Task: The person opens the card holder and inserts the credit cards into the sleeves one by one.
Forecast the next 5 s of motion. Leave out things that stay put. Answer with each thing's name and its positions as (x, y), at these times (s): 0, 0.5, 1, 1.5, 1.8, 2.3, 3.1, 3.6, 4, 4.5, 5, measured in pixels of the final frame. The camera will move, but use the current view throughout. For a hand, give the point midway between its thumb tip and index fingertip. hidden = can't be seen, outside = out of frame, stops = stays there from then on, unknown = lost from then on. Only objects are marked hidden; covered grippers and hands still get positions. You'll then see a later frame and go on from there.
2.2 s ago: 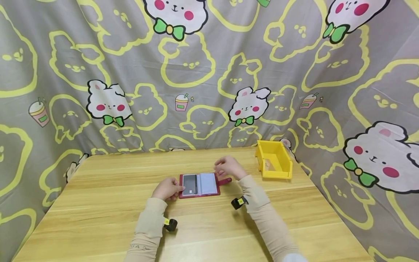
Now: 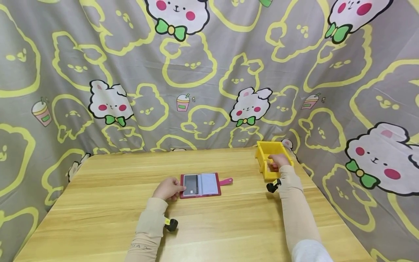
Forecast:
tan credit card: (270, 165) (270, 165) (270, 164) (270, 164) (269, 164) (268, 160) (267, 151) (253, 145) (229, 159) (210, 173) (204, 177)
left hand: (182, 191) (182, 191) (181, 191) (181, 191) (181, 191) (182, 191) (182, 190) (181, 190) (185, 181) (198, 176) (197, 177)
right hand: (272, 159) (271, 159) (271, 159) (271, 158) (271, 158) (271, 165) (275, 151) (258, 146) (235, 159) (214, 172) (208, 175)

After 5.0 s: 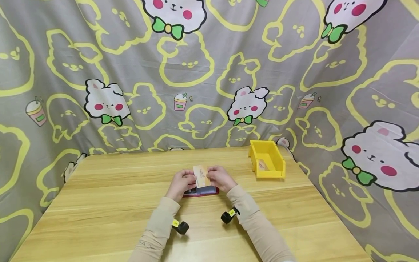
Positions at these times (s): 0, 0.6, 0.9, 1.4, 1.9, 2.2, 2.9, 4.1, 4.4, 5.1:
tan credit card: (202, 176) (191, 174) (191, 178) (192, 182) (194, 183) (193, 182) (191, 180) (197, 183) stops
left hand: (195, 176) (185, 173) (185, 177) (186, 182) (187, 181) (187, 181) (184, 179) (191, 182) (190, 181) (187, 181)
right hand: (206, 175) (222, 171) (228, 176) (229, 182) stops

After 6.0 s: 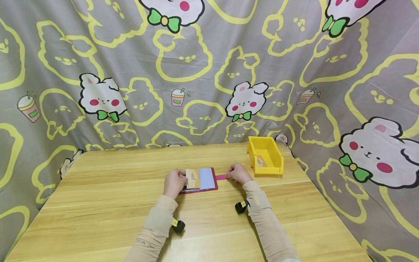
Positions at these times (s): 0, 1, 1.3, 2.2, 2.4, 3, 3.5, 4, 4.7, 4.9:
tan credit card: (192, 178) (196, 178) (199, 178) (204, 178) (205, 177) (204, 176) (192, 177) (188, 180) stops
left hand: (185, 178) (190, 178) (194, 180) (200, 184) (201, 185) (202, 186) (191, 188) (182, 189) stops
right hand: (227, 177) (227, 176) (227, 177) (227, 177) (227, 177) (227, 177) (227, 177) (227, 177) (234, 160) (248, 146)

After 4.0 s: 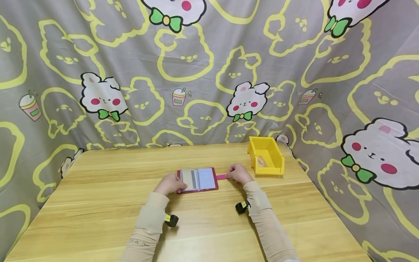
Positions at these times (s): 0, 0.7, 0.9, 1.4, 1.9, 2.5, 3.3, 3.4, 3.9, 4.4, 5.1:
tan credit card: (261, 162) (261, 162) (261, 162) (261, 162) (261, 163) (261, 162) (261, 163) (260, 163) (262, 160) (264, 153) (252, 150)
right hand: (227, 177) (235, 160) (249, 146) (262, 152) (263, 161) (262, 163) (262, 163) (262, 163) (267, 160) (272, 151) (258, 147)

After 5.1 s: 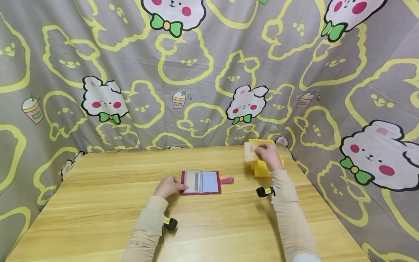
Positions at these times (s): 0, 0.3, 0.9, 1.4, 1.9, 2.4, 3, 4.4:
tan credit card: (251, 151) (235, 160) (212, 177) (207, 180) (205, 181) (201, 180) (200, 180) (193, 181)
right hand: (257, 149) (240, 158) (216, 175) (210, 178) (209, 179) (205, 178) (206, 181) (198, 187)

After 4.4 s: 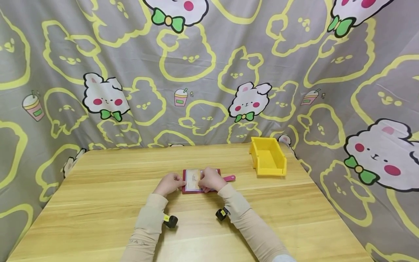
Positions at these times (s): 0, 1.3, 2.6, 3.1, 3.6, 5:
red card holder: (202, 181) (202, 181) (212, 178) stops
left hand: (183, 185) (184, 185) (216, 186) (213, 193) (211, 193) (210, 190)
right hand: (200, 185) (233, 179) (232, 180) (230, 178) (224, 177) (215, 177)

